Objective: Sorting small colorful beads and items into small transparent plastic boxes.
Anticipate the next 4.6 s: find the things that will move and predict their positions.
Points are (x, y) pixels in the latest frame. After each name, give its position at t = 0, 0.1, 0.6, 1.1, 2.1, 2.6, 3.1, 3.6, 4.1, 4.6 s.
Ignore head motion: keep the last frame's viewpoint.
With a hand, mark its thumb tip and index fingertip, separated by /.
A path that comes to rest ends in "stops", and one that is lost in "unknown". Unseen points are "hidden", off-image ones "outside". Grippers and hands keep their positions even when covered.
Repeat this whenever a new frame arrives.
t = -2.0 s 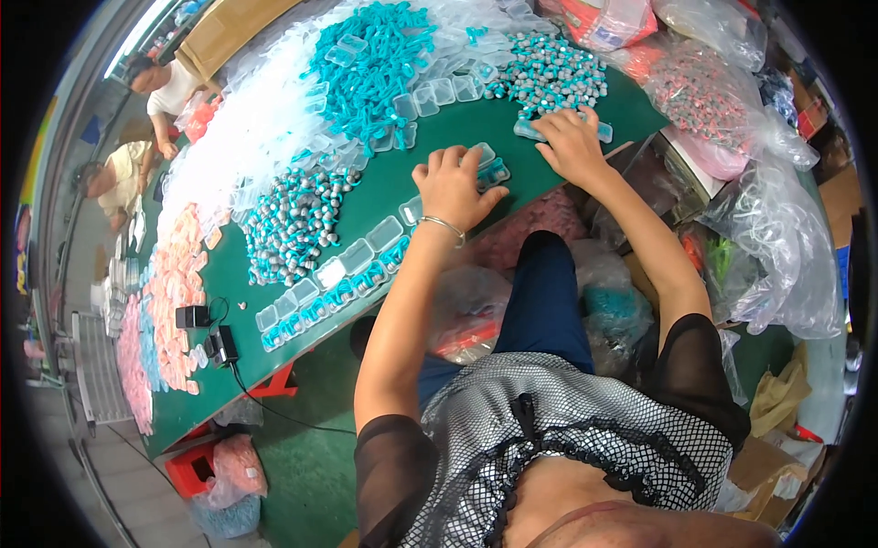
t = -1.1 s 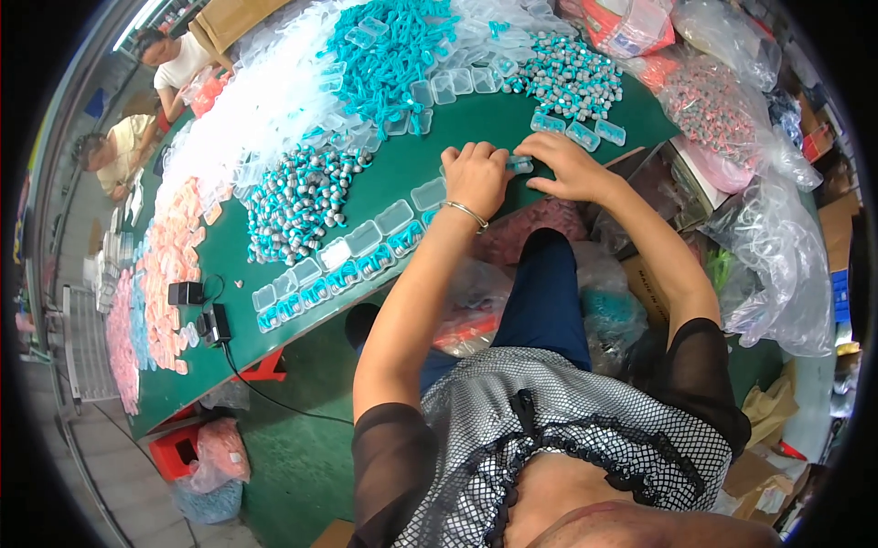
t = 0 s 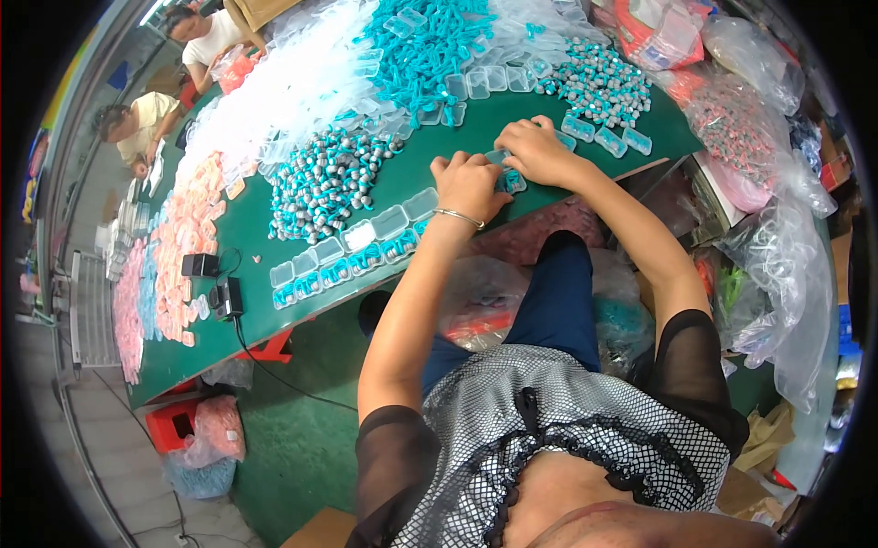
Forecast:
clear box of teal items: (506, 174) (511, 173) (512, 173) (512, 170) (524, 173) (523, 159) (531, 159) stops
clear box of teal items: hidden hidden hidden hidden hidden (466, 196) (470, 202) (485, 201) (472, 177) (474, 169)
clear box of teal items: (423, 214) (423, 214) (423, 214) (423, 214) (423, 214) hidden hidden hidden (431, 212) (447, 221)
left hand: (503, 202)/(497, 174) (507, 198)/(503, 166) (509, 191)/(501, 162) (501, 192)/(488, 176) (509, 181)/(505, 171) (466, 225)/(455, 190) (474, 215)/(458, 179) (485, 206)/(474, 198) (444, 240)/(425, 212) (447, 233)/(429, 198)
right hand: (507, 158)/(499, 146) (514, 159)/(512, 147) (522, 189)/(516, 158) (523, 188)/(518, 153) (528, 182)/(526, 166) (522, 168)/(515, 150) (492, 197)/(485, 178) (498, 208)/(494, 189) (480, 177)/(475, 156) (459, 221)/(450, 206)

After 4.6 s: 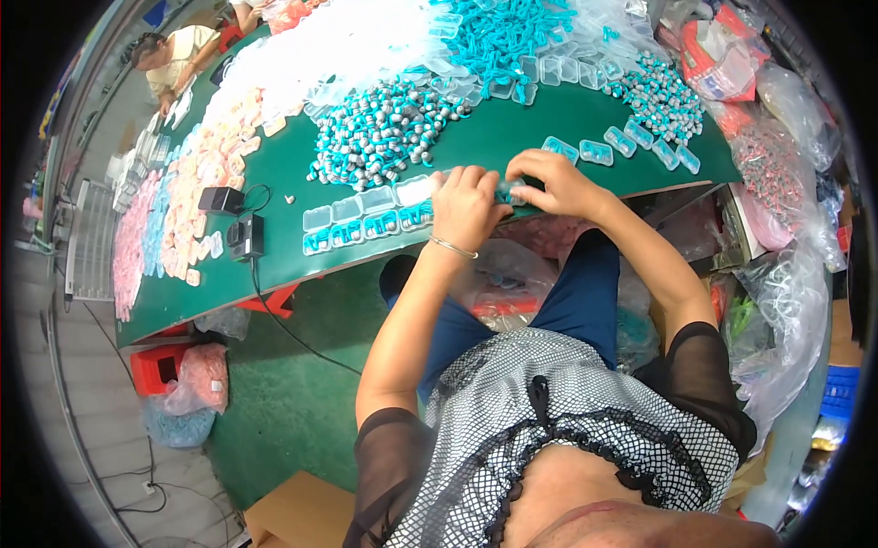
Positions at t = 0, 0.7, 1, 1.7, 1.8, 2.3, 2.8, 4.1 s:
clear box of teal items: (509, 193) (519, 176) (510, 193) (516, 168) (513, 167) (490, 176) stops
left hand: (503, 206)/(494, 166) (512, 201)/(497, 164) (518, 205)/(506, 181) (472, 211)/(460, 182) (466, 215)/(451, 187) (469, 214)/(439, 161) (473, 209)/(449, 179) (467, 205)/(451, 186)
right hand: (519, 196)/(514, 179) (540, 180)/(535, 161) (535, 197)/(529, 177) (546, 176)/(538, 160) (542, 171)/(529, 156) (478, 180)/(468, 166) (487, 200)/(475, 178) (494, 200)/(482, 178)

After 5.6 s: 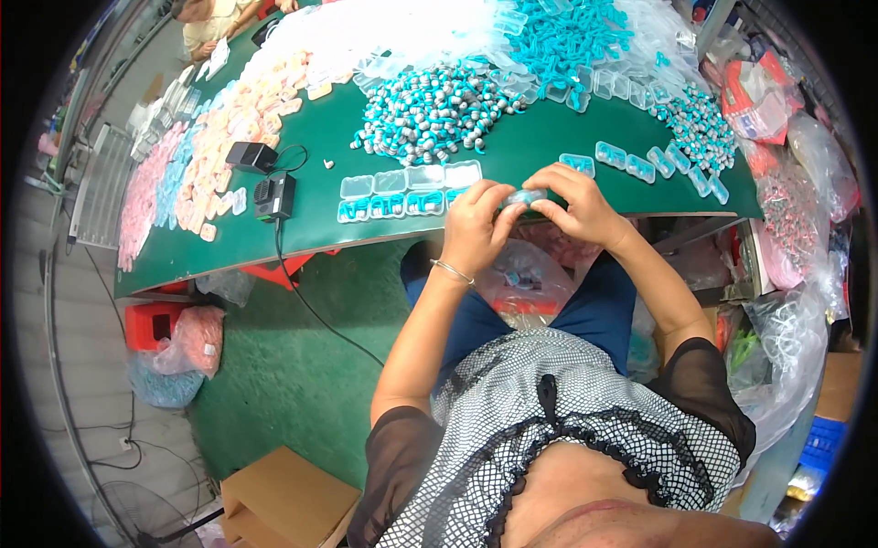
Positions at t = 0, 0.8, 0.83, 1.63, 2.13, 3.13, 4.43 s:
clear box of teal items: (525, 197) (523, 177) (523, 177) (523, 173) (524, 179) stops
left hand: (524, 211)/(514, 193) (526, 200)/(508, 164) (526, 200)/(508, 164) (523, 196)/(507, 158) (523, 200)/(507, 163) stops
right hand: (539, 206)/(533, 186) (543, 193)/(539, 172) (543, 192)/(539, 171) (556, 180)/(542, 162) (544, 173)/(541, 171) (545, 191)/(535, 170) (545, 199)/(535, 173)

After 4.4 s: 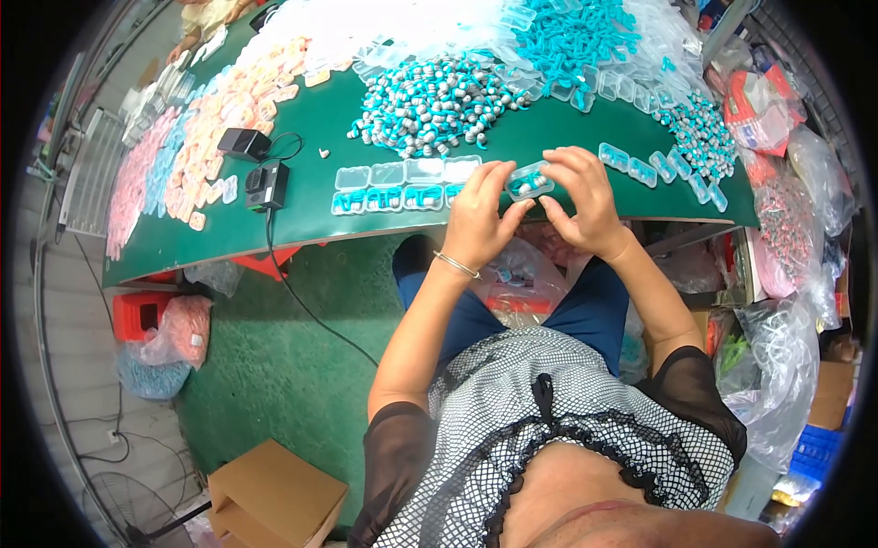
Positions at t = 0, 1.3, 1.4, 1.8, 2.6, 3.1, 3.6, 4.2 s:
clear box of teal items: (530, 181) (545, 156) stops
clear box of teal items: (461, 177) (466, 181) (467, 181) (484, 190) (496, 193) (495, 196) (490, 190) (499, 194)
left hand: (527, 205)/(512, 166) (467, 213)/(454, 181) (467, 213)/(453, 179) (485, 213)/(463, 162) (492, 206)/(479, 191) (494, 212)/(480, 191) (490, 206)/(477, 183) (493, 207)/(483, 190)
right hand: (546, 199)/(539, 172) (485, 168)/(482, 151) (478, 167)/(476, 153) (502, 176)/(499, 164) (505, 202)/(504, 186) (508, 203)/(500, 182) (504, 197)/(497, 175) (508, 202)/(505, 183)

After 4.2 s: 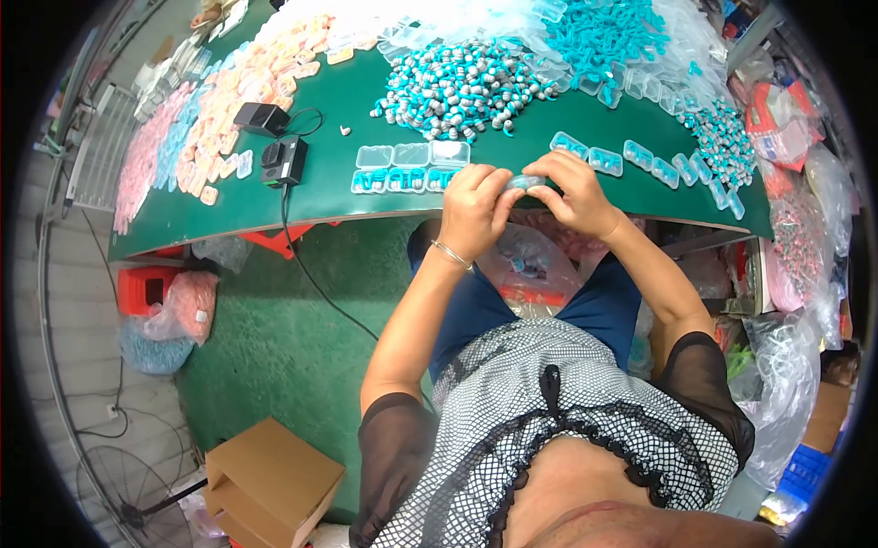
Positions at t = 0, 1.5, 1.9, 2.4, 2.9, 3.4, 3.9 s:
clear box of teal items: (525, 182) (544, 157) stops
clear box of teal items: (447, 164) (469, 181) (475, 178) (500, 168) (511, 157) stops
clear box of teal items: (409, 167) (409, 167) (409, 167) (409, 167) (409, 167) (428, 180) (435, 185)
left hand: (518, 195)/(510, 177) (472, 194)/(457, 164) (470, 190)/(461, 173) (438, 191)/(420, 165) (419, 197)/(393, 178) (442, 195)/(403, 158) (449, 197)/(426, 169)
right hand: (535, 191)/(533, 171) (485, 190)/(473, 171) (485, 185)/(476, 168) (516, 172)/(507, 157) (432, 153)/(434, 144) (448, 157)/(445, 149) (470, 166)/(453, 158)

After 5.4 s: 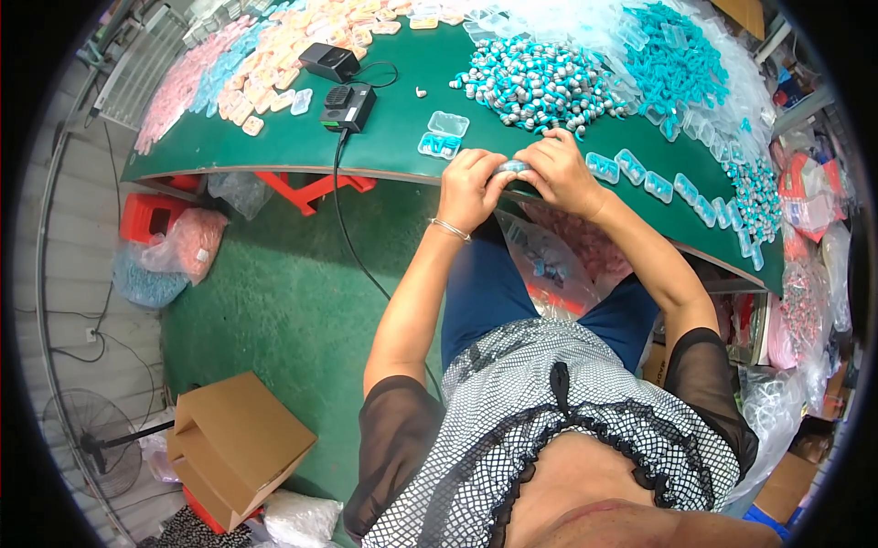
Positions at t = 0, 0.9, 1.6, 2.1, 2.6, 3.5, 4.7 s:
clear box of teal items: (443, 136) (443, 134) (453, 148) (458, 147) (456, 146) (471, 162) (533, 148)
left hand: (511, 176)/(503, 161) (444, 159)/(424, 133) (458, 166)/(447, 125) (461, 163)/(447, 129) (461, 163)/(447, 129) (473, 169)/(466, 150) (524, 162)/(523, 134)
right hand: (523, 175)/(520, 158) (478, 124)/(465, 113) (471, 136)/(460, 129) (492, 147)/(479, 135) (490, 161)/(473, 145) (484, 168)/(476, 151) (618, 166)/(625, 144)

